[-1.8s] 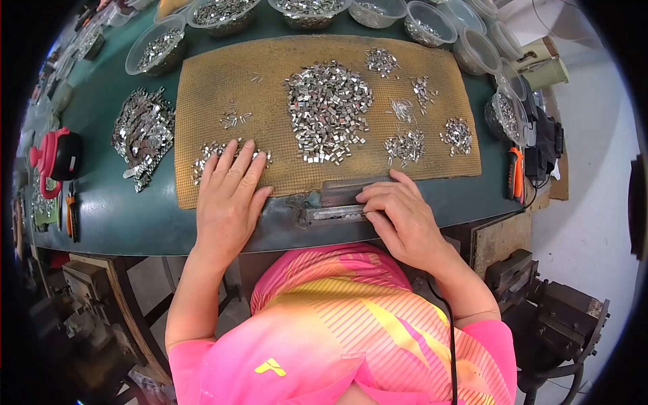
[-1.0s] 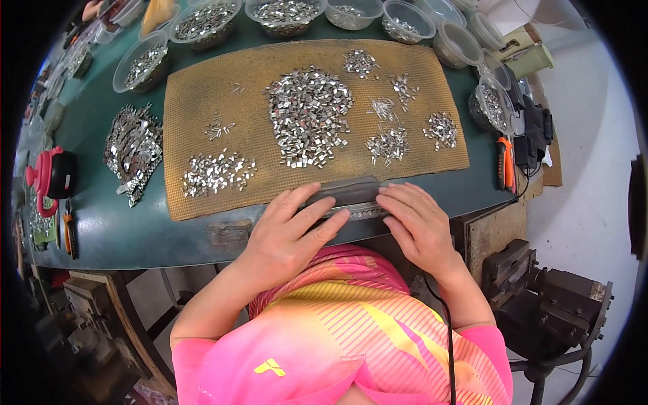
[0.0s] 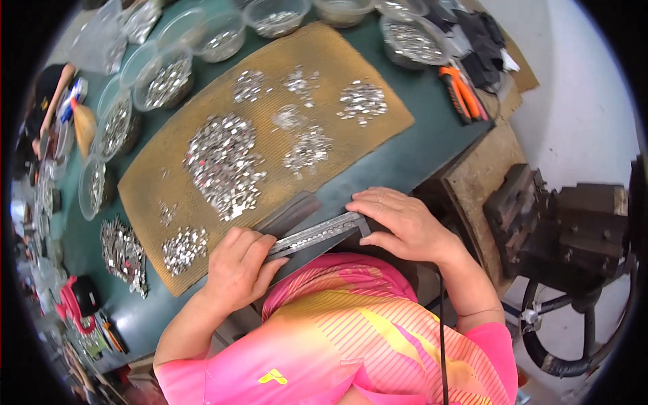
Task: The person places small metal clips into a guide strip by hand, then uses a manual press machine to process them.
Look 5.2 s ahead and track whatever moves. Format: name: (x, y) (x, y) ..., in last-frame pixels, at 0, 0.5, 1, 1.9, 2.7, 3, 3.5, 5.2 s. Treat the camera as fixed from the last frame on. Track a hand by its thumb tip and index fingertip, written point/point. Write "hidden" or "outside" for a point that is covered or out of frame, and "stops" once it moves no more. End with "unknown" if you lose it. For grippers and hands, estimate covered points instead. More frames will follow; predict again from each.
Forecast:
long metal guide strip: (316, 235) (469, 228) (502, 233) (504, 224) (512, 221) (513, 222) (512, 219) (510, 215)
black press handwheel: (575, 314) (575, 314) (575, 314) (588, 305) (585, 306) stops
left hand: (281, 262)/(273, 242) (450, 210)/(466, 193) (499, 210)/(517, 199) (475, 250)/(485, 238) (490, 236)/(499, 223) (495, 234)/(504, 222) (495, 234)/(510, 225) (495, 238)/(512, 211)
right hand: (363, 242)/(351, 204) (465, 264)/(488, 243) (470, 270)/(510, 250) (521, 333)/(534, 339) (582, 371)/(586, 359) unknown

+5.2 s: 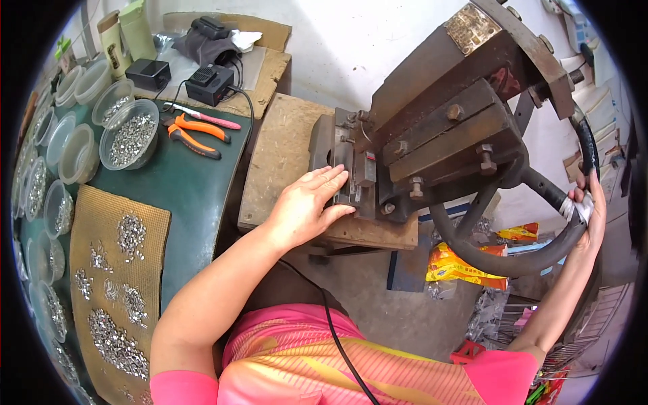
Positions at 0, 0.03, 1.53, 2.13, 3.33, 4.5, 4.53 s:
long metal guide strip: (346, 177) (347, 179) (345, 176) (175, 366) (181, 336) (181, 360) (179, 360)
black press handwheel: (516, 172) (517, 175) (518, 171) (482, 285) stops
left hand: (349, 211)/(345, 172) (348, 212)/(345, 173) (347, 194)/(331, 178) (182, 391)/(173, 386) (196, 342)/(172, 338) (186, 363)/(174, 365) (186, 365)/(173, 366)
right hand: (591, 182)/(583, 177) (592, 186)/(584, 180) (555, 235)/(565, 221) (246, 284)/(227, 274) (191, 306)/(170, 310) (187, 302)/(169, 299) (185, 302)/(169, 300)

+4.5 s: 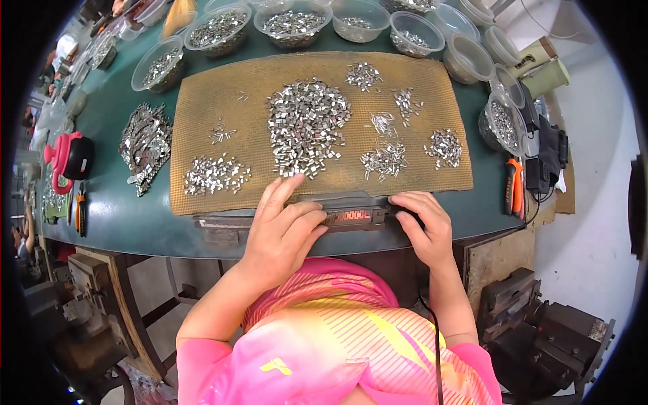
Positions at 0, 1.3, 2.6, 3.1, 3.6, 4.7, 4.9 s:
left hand: (317, 226)/(320, 214) (293, 230)/(299, 218) (296, 230)/(301, 220) (296, 230)/(303, 220) (297, 230)/(303, 220) (372, 176)/(388, 165) (409, 178)/(418, 172)
right hand: (393, 217)/(393, 199) (424, 151)/(424, 144) (426, 113)/(427, 110) (381, 222)/(383, 216) (380, 227)/(380, 220) (435, 179)/(441, 176) (434, 179)/(439, 177)

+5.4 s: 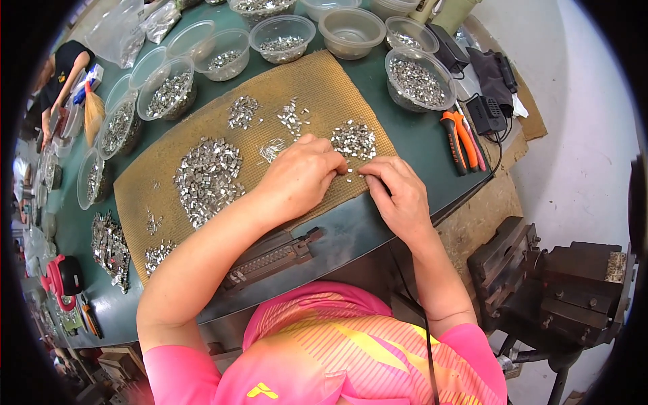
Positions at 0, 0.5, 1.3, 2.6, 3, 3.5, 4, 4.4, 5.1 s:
long metal guide strip: (261, 264) (261, 264) (257, 269) (261, 266) (259, 268) (241, 276) stops
left hand: (332, 175)/(338, 168) (340, 178)/(340, 171) (282, 263)/(278, 255) (294, 249)/(285, 238) (295, 253)/(283, 240) (258, 260)/(246, 248) (223, 271)/(212, 263) (178, 274)/(173, 268) (190, 273)/(187, 267)
right hand: (368, 178)/(365, 171) (363, 176)/(365, 171) (297, 255)/(293, 249) (358, 175)/(366, 173) (367, 185)/(364, 176) (347, 198)/(348, 193) (295, 256)/(289, 250) (294, 256)/(290, 249) (207, 234)/(199, 232)

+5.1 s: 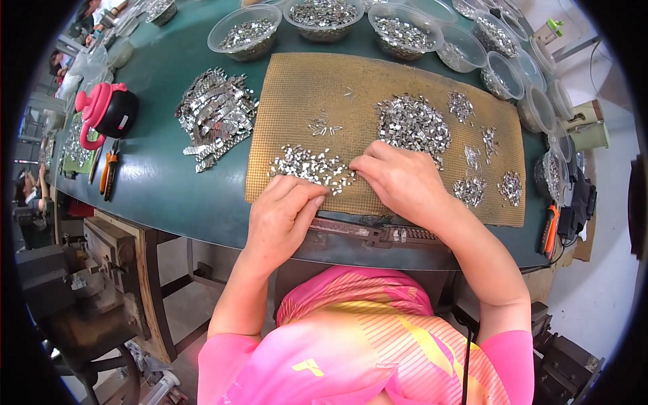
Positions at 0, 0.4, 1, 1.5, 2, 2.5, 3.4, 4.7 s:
left hand: (318, 200)/(323, 192) (323, 199)/(328, 189) (328, 200)/(328, 194) (333, 200)/(335, 194) (325, 195)/(327, 192) (331, 198)/(329, 194) (321, 196)/(325, 189) (324, 196)/(323, 192)
right hand: (366, 175)/(358, 167) (359, 173)/(362, 166) (367, 179)/(366, 172) (374, 180)/(378, 176) (440, 239)/(443, 234) (437, 238)/(437, 231) (360, 183)/(366, 177) (415, 208)/(422, 202)

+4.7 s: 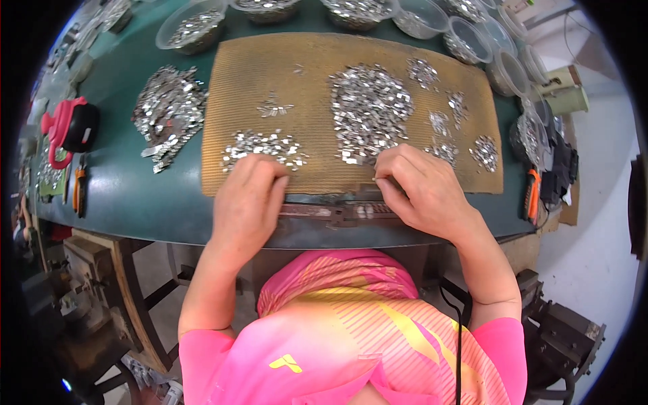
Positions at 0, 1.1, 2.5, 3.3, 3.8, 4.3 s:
left hand: (281, 180)/(279, 175) (368, 215)/(378, 205) (288, 179)/(291, 173) (286, 178)/(284, 173) (371, 217)/(374, 209) (330, 203)/(339, 191)
right hand: (379, 181)/(385, 175) (400, 213)/(406, 204) (318, 161)/(319, 154) (399, 211)/(402, 204) (398, 217)/(399, 207) (388, 216)/(395, 206)

